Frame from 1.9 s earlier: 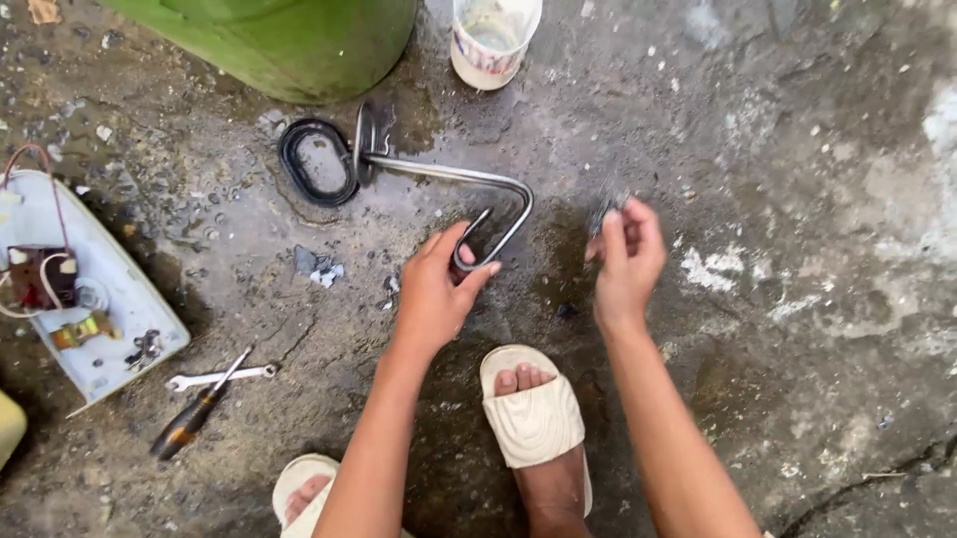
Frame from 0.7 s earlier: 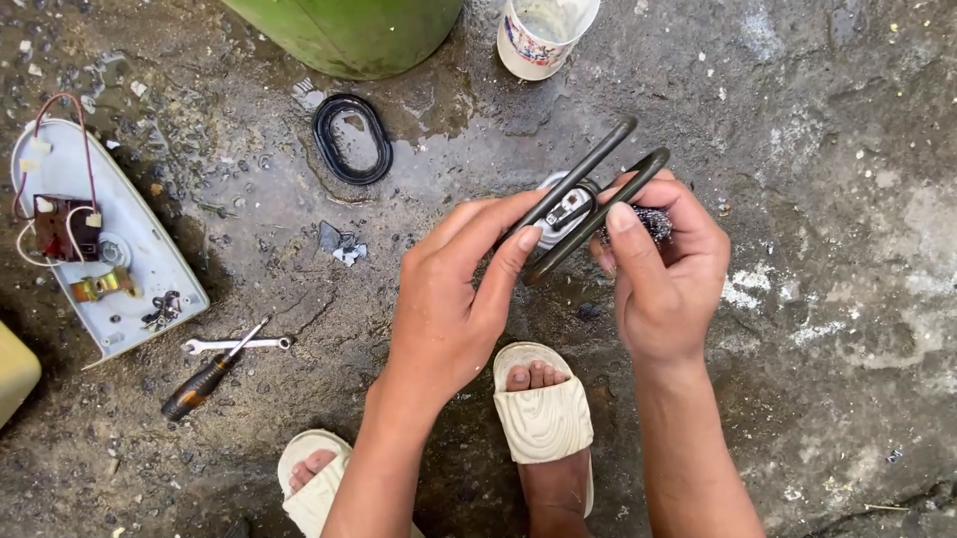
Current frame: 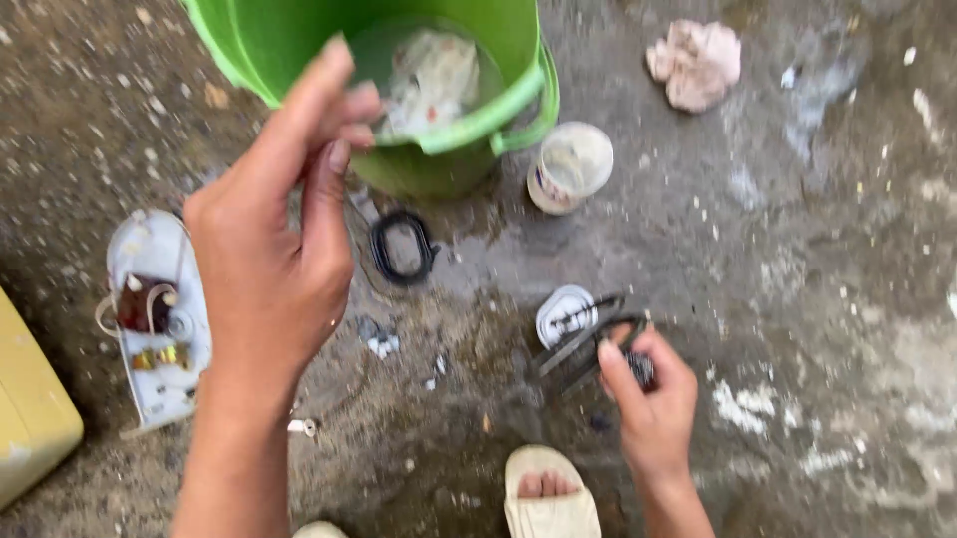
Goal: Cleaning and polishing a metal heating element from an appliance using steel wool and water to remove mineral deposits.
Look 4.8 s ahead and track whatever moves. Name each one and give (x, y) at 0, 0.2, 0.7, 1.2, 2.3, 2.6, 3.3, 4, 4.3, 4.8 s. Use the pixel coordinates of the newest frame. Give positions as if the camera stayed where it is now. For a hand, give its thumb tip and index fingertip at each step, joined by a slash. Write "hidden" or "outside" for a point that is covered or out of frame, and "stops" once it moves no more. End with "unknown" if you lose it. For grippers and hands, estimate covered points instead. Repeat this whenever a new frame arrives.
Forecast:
metal heating element: (580, 336) (573, 337) (587, 325) (598, 313) (522, 304) (521, 315) (511, 305) (541, 349) (531, 337) (530, 336)
steel wool scrubber: (639, 368) (632, 369) (645, 351) (656, 335) (600, 357) (608, 344) (584, 345) (608, 315) (599, 349) (605, 367)
white cloth with orange spots: (431, 82) (431, 82) (429, 132) (455, 124) (431, 115) stops
left hand: (341, 143)/(327, 52) (390, 7)/outside (404, 94)/(394, 97) (414, 127)/(424, 129) (512, 282)/(509, 275) (512, 293)/(512, 283) (497, 274)/(503, 263) (526, 311)/(541, 295) (510, 290)/(536, 269) (530, 292)/(549, 290)

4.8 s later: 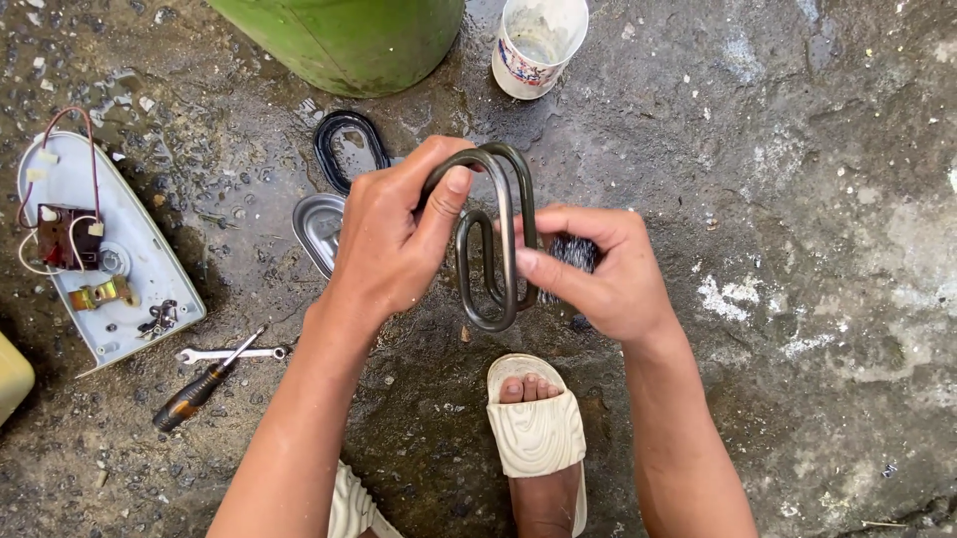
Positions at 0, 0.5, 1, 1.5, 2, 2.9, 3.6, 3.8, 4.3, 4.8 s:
metal heating element: (481, 227) (475, 234) (482, 236) (453, 301) (467, 233) (467, 228) (451, 296) (441, 261) (435, 233) (428, 286)
steel wool scrubber: (571, 257) (555, 248) (562, 261) (537, 283) hidden hidden hidden hidden hidden hidden
left hand: (473, 168)/(500, 169) (444, 174)/(473, 198) (452, 208)/(458, 219) (455, 244)/(411, 220) (414, 236)/(427, 182) (440, 195)/(465, 187) (462, 247)/(471, 232) (471, 225)/(472, 203) (471, 217)/(467, 169) (452, 241)/(470, 224)
right hand: (514, 256)/(503, 234) (509, 235)/(512, 257) (523, 244)/(517, 265) (504, 275)/(496, 240) (498, 259)/(503, 232) (482, 275)/(493, 261) (466, 309)/(471, 263) (462, 287)/(465, 241) (467, 276)/(468, 219) (467, 319)/(475, 274)

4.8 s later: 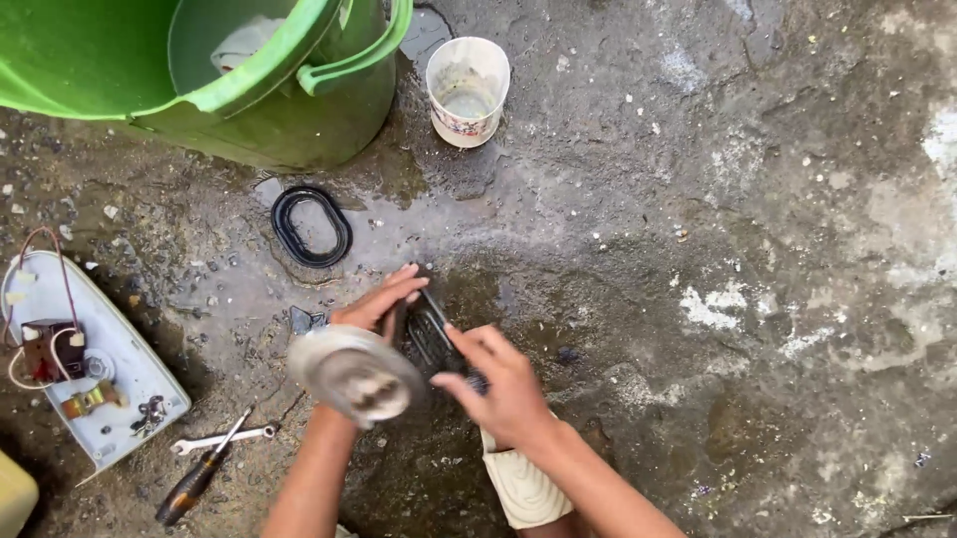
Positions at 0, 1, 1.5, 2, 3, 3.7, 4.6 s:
metal heating element: (392, 351) (379, 292) (434, 280) (438, 266) (377, 285) (399, 264) (355, 249)
steel wool scrubber: hidden (507, 302) (501, 351) (484, 338) (442, 277) (449, 271) (456, 242)
left hand: (407, 305)/(421, 286) (434, 268)/(446, 258) (463, 298)/(466, 304) (393, 252)/(406, 259) (419, 335)/(401, 293) (441, 320)/(387, 207) (392, 303)/(336, 189)
right hand: (439, 376)/(442, 328) (432, 304)/(444, 304) (454, 302)/(453, 349) (423, 325)/(415, 321) (420, 284)/(418, 259) (423, 274)/(421, 255) (470, 211)/(476, 210)

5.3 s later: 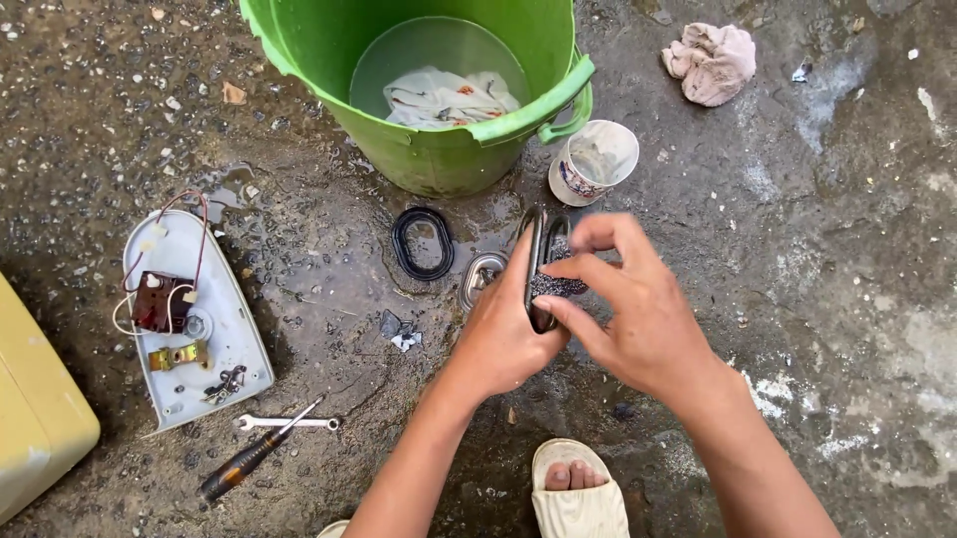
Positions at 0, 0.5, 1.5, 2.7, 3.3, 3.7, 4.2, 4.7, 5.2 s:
metal heating element: (535, 266) (527, 262) (515, 259) (487, 214) (478, 211) (482, 216) (495, 235) (506, 241) (498, 240)
steel wool scrubber: (558, 284) (558, 239) (562, 276) (542, 211) (533, 211) (525, 182) (551, 230) (563, 270) (553, 219)
left hand: (561, 322)/(539, 217) (545, 321)/(532, 210) (538, 318)/(506, 211) (522, 255)/(489, 171) (512, 262)/(487, 171) (513, 267)/(474, 178) (520, 292)/(488, 189) (532, 287)/(502, 186) (523, 289)/(487, 193)
right hand: (545, 302)/(548, 268) (541, 233)/(540, 209) (534, 269)/(532, 263) (518, 216)/(505, 202) (500, 211)/(491, 198) (495, 179)/(484, 170) (515, 228)/(506, 216) (525, 263)/(514, 253) (518, 214)/(509, 205)

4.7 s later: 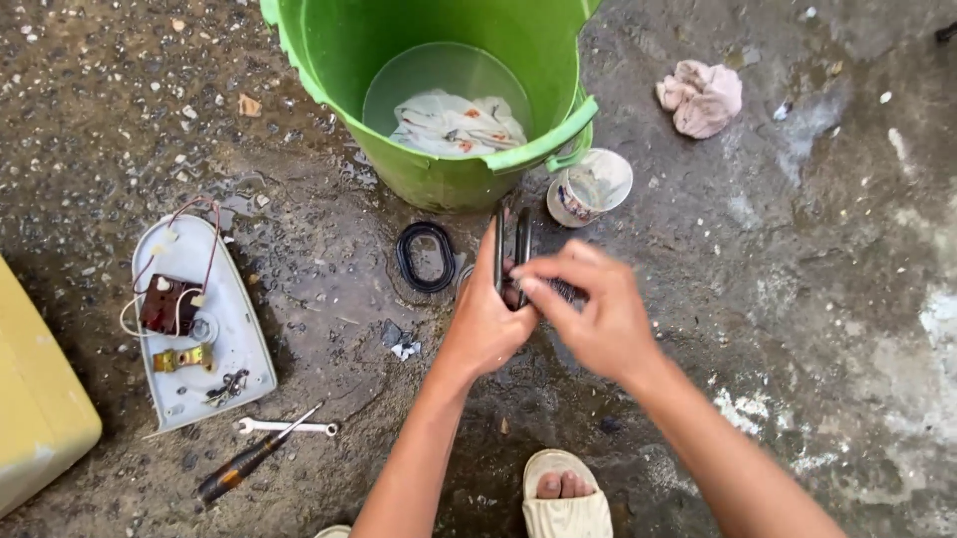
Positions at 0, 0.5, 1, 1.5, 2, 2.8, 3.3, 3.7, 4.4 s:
metal heating element: (510, 260) (502, 259) (508, 265) (502, 266) (504, 272) (515, 273) (508, 296) (398, 260) (153, 230)
steel wool scrubber: (562, 290) (554, 243) (558, 240) (549, 289) (560, 242) (573, 253) (583, 287) (689, 142) hidden
left hand: (532, 304)/(508, 209) (524, 305)/(494, 214) (530, 308)/(501, 216) (527, 309)/(497, 210) (527, 316)/(501, 223) (533, 329)/(509, 225) (525, 356)/(512, 255) (406, 329)/(431, 189) (128, 222)/(130, 186)
right hand: (527, 282)/(518, 272) (522, 236)/(515, 228) (524, 233)/(517, 227) (517, 278)/(506, 271) (525, 232)/(517, 221) (559, 234)/(550, 223) (596, 278)/(580, 264) (682, 140)/(669, 106) (407, 88)/(420, 90)

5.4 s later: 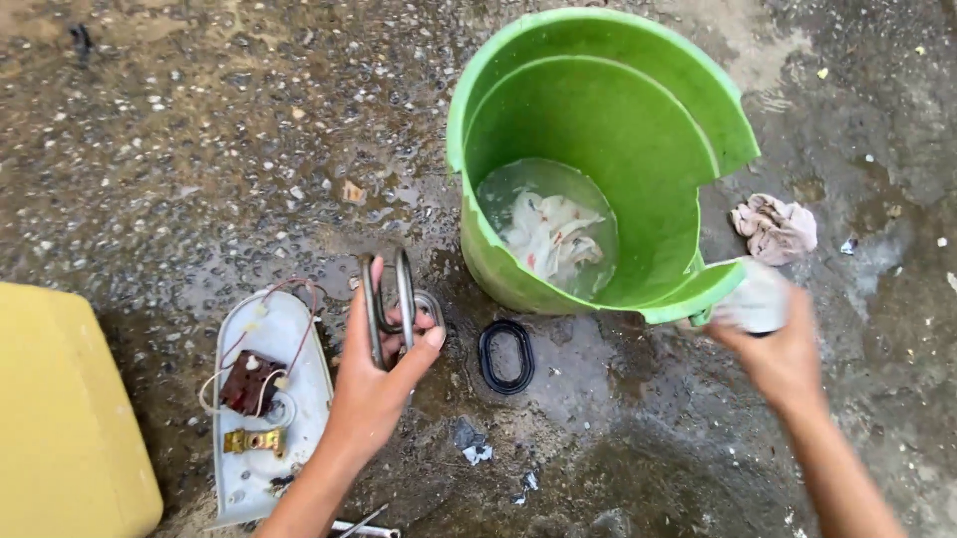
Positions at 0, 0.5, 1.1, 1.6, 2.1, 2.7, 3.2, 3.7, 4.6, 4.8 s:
metal heating element: (396, 306) (374, 284) (378, 273) (379, 321) (417, 438) (439, 484) (451, 477) (424, 457) (426, 404) (482, 491)
steel wool scrubber: hidden hidden hidden hidden hidden hidden hidden (775, 420) (709, 456) (617, 498)
white printed plastic cup: (748, 299) (535, 195) (548, 196) (564, 197) (558, 306) (571, 352) (557, 351) (678, 305) (612, 348) (612, 348)
left hand: (436, 333)/(379, 262) (409, 305)/(362, 244) (405, 299)/(366, 240) (412, 363)/(373, 271) (454, 342)/(472, 336) (487, 395)/(506, 395) (503, 379)/(517, 386) (460, 497)/(446, 434) (507, 494)/(451, 438) (493, 500)/(453, 452)
right hand: (710, 328)/(761, 279) (517, 233)/(549, 155) (530, 197)/(535, 195) (568, 264)/(578, 145) (585, 394)/(555, 256) (581, 415)/(522, 358) (595, 428)/(475, 425) (663, 403)/(745, 257) (648, 447)/(626, 444) (557, 519)/(532, 455)

